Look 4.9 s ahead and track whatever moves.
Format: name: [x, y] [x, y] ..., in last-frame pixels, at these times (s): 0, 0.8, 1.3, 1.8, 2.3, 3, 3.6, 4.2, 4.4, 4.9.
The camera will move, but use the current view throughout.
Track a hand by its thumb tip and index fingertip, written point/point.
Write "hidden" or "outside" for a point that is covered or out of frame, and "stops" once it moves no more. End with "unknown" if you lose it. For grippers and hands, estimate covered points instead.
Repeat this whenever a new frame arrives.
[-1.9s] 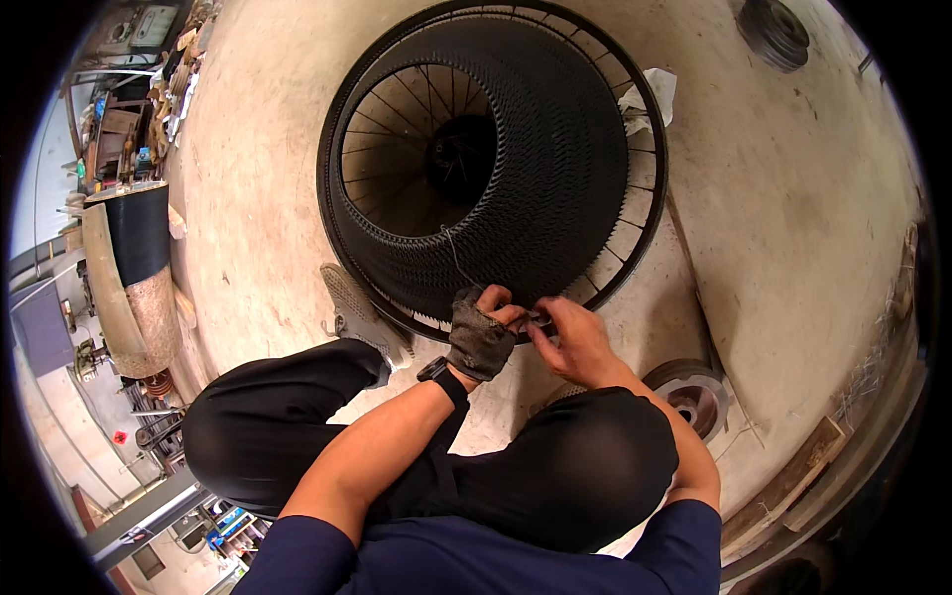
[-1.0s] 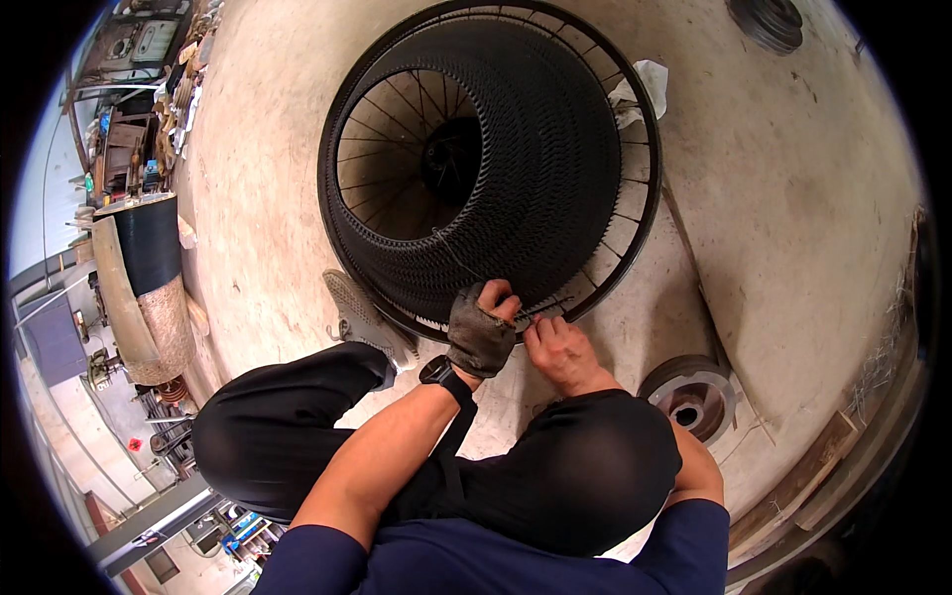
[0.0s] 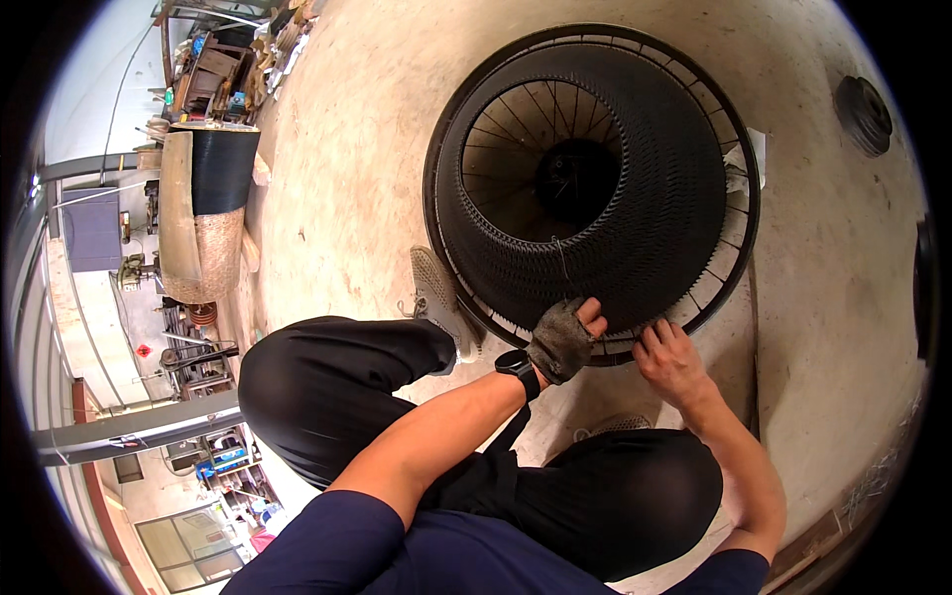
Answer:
thin metal tie wire: [567, 280] [567, 284] [570, 282] [568, 279] [565, 279] [567, 273] [576, 276] stops
left hand: [592, 334]/[598, 328] [604, 329]/[602, 326] [601, 338]/[607, 333] [596, 341]/[605, 332] [596, 344]/[604, 334] [607, 349]/[608, 344] [615, 348]/[622, 338] [617, 345]/[620, 337] [611, 343]/[615, 334] [600, 342]/[607, 333]
right hand: [644, 358]/[646, 352] [660, 350]/[659, 344] [664, 353]/[666, 345] [662, 346]/[665, 341] [668, 350]/[671, 346] [566, 244]/[564, 244] [580, 237]/[585, 240] [595, 230]/[591, 230] [615, 258]/[609, 242] [624, 360]/[625, 355]

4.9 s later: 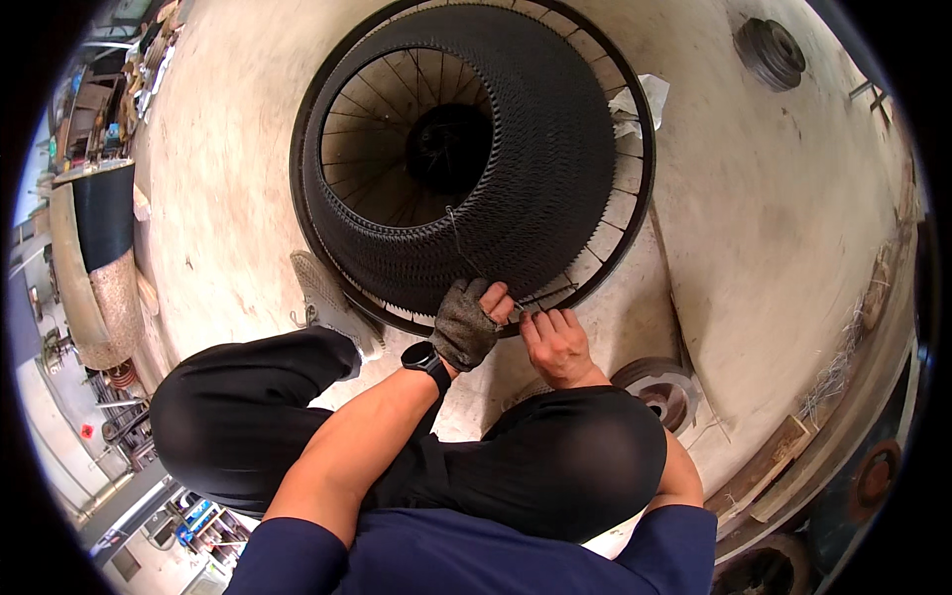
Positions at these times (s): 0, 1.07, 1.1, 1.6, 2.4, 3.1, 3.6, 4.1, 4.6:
thin metal tie wire: [464, 257] [475, 250] [475, 249] [478, 254] [490, 261] [493, 268] [505, 266] [522, 253] [522, 252]
left hand: [501, 312]/[506, 302] [528, 328]/[541, 305] [528, 328]/[543, 306] [540, 314]/[544, 296] [445, 240]/[446, 166] [478, 244]/[483, 193] [489, 245]/[499, 193] [489, 274]/[473, 225] [507, 309]/[535, 303]
right hand: [531, 325]/[531, 320] [504, 318]/[508, 320] [504, 316]/[507, 317] [536, 344]/[526, 333] [590, 480]/[603, 471] [595, 347]/[595, 326] [590, 317]/[581, 282] [589, 318]/[595, 299] [598, 341]/[607, 336]

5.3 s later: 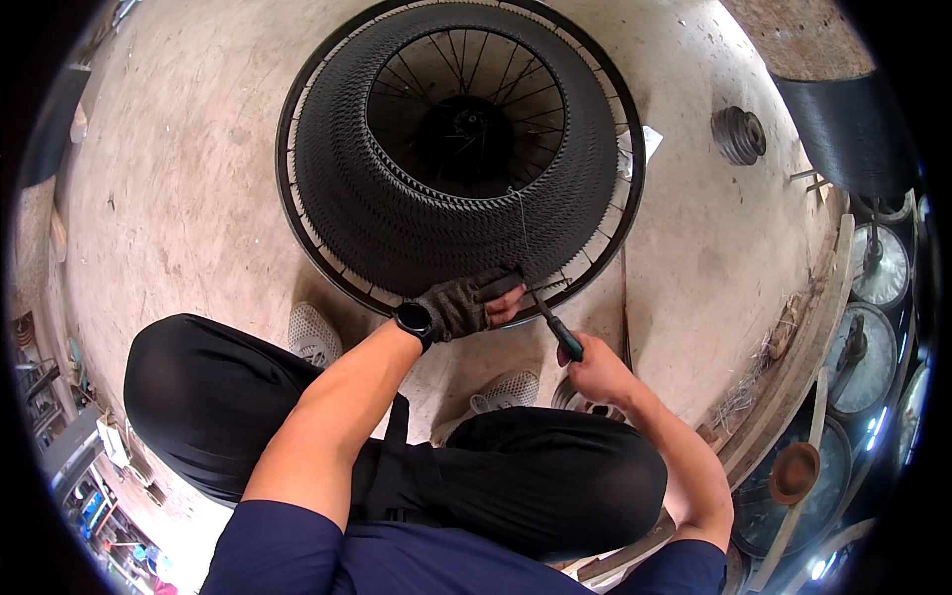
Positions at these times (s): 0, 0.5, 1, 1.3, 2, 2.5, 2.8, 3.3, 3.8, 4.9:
dark green-handled pliers: [558, 327] [564, 324] [579, 306] [561, 307] [535, 309] [577, 252] [550, 256] [529, 278] [516, 298] [554, 300]
thin metal tie wire: [525, 242] [529, 242] [534, 237] [521, 233] [493, 225] [505, 225] [511, 224] [506, 218] [509, 210] [496, 211]
left hand: [489, 305]/[516, 302] [490, 297]/[520, 291] [504, 301]/[529, 292] [516, 301]/[532, 292] [507, 289]/[513, 285] [497, 284]/[517, 279] [504, 286]/[518, 280] [507, 272]/[521, 269] [517, 272]/[523, 268] [531, 262]/[528, 262]
right hand: [571, 368]/[564, 360] [573, 373]/[570, 363] [591, 341]/[585, 337] [570, 338]/[565, 331] [546, 348]/[541, 330] [563, 282]/[581, 275] [548, 291]/[555, 282] [521, 310]/[522, 304] [506, 322]/[514, 316] [576, 327]/[573, 312]

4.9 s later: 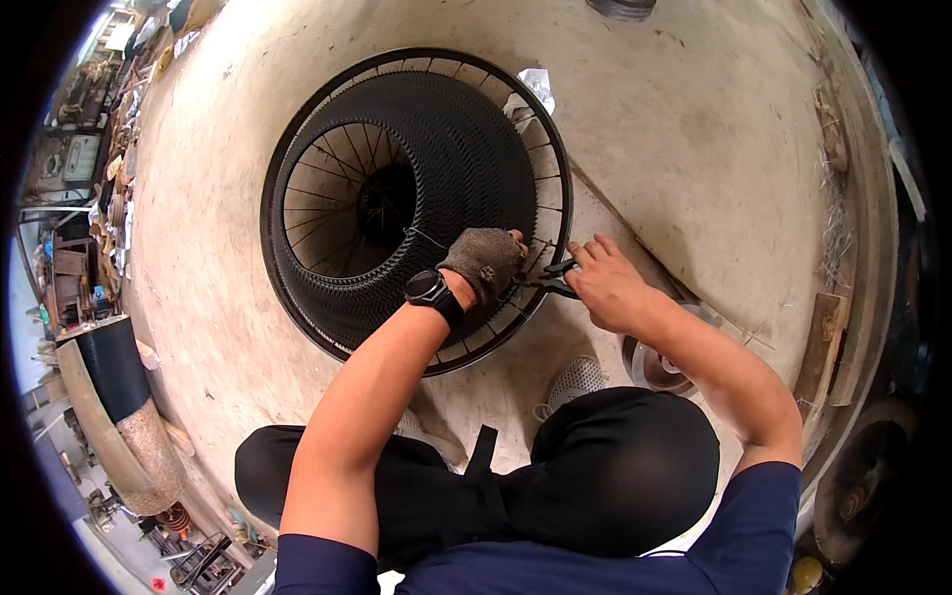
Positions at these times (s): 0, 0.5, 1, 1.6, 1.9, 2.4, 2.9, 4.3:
thin metal tie wire: [439, 245] [440, 245] [470, 255] [484, 248] [494, 241] [503, 236] [502, 234] [495, 239]
left hand: [511, 261]/[511, 262] [515, 259]/[514, 259] [519, 290]/[516, 285] [548, 260]/[573, 265] [552, 269]/[578, 278] [540, 278]/[574, 283] [494, 314]/[510, 317] [504, 318]/[507, 318]
right hand: [591, 291]/[580, 279] [587, 299]/[578, 291] [586, 300]/[585, 314] [587, 300]/[579, 274] [602, 278]/[581, 249] [597, 284]/[602, 272] [600, 281]/[601, 270] [602, 274]/[604, 268]

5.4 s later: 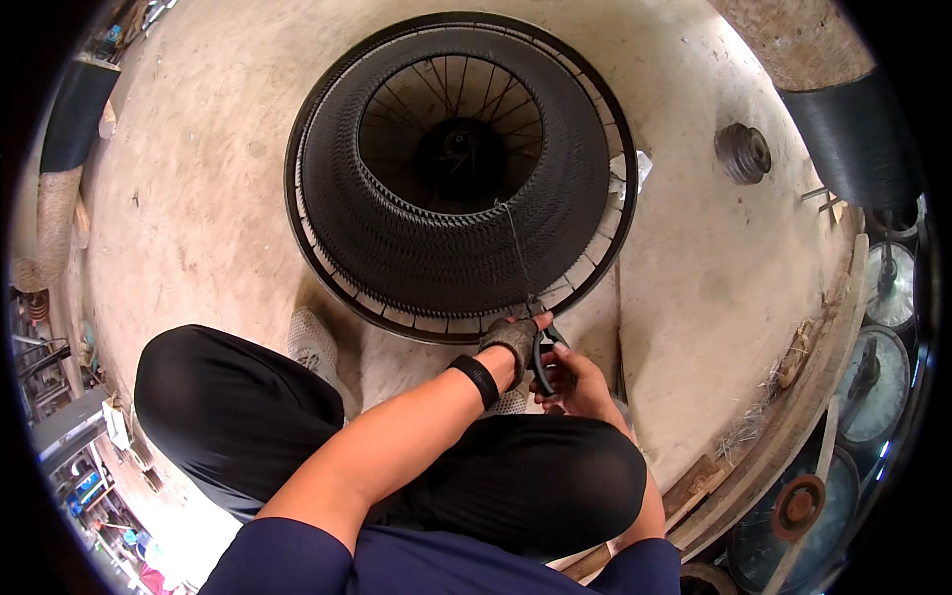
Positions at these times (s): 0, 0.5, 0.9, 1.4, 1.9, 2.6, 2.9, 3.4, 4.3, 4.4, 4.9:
dark green-handled pliers: [543, 342] [550, 326] [556, 335] [560, 321] [560, 313] [553, 332] [551, 330] [574, 347] [566, 324] [560, 329] [552, 340]
thin metal tie wire: [519, 253] [520, 255] [526, 257] [533, 258] stops
left hand: [548, 311]/[543, 327] [555, 303]/[547, 323] [557, 316]/[562, 333] [563, 306]/[572, 328] [492, 337]/[498, 320] stops
right hand: [560, 346]/[540, 364] [552, 372]/[577, 326] [566, 352]/[554, 356] [577, 354]/[584, 312] [596, 327]/[590, 298] [574, 368]/[536, 357] [566, 372]/[558, 341] [567, 396]/[562, 367] [593, 354]/[586, 347] [584, 364]/[575, 358] [563, 391]/[545, 365]

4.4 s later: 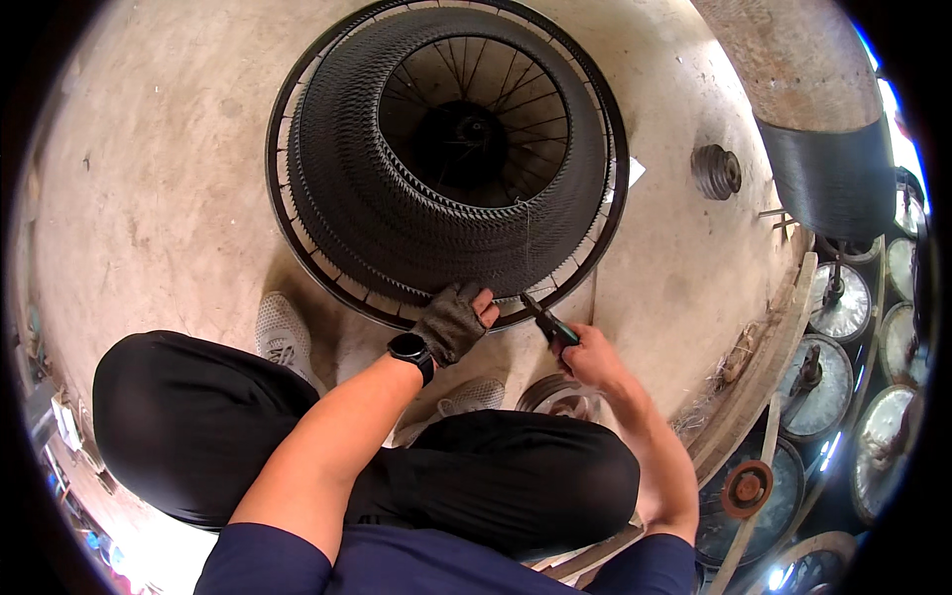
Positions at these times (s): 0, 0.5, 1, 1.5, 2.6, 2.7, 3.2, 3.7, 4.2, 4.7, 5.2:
dark green-handled pliers: [546, 321] [537, 331] [563, 303] [557, 289] [555, 289] [553, 295] [538, 325] [527, 330] [541, 363] [544, 355] [544, 355]
right hand: [567, 356]/[559, 350] [547, 381]/[527, 355] [588, 319]/[585, 301] [588, 286]/[573, 266] [582, 294]/[577, 285] [582, 310]/[578, 303] [540, 370]/[535, 365] [525, 385]/[509, 361] [534, 361]/[539, 343] [436, 321]/[429, 296] [401, 328]/[403, 317]

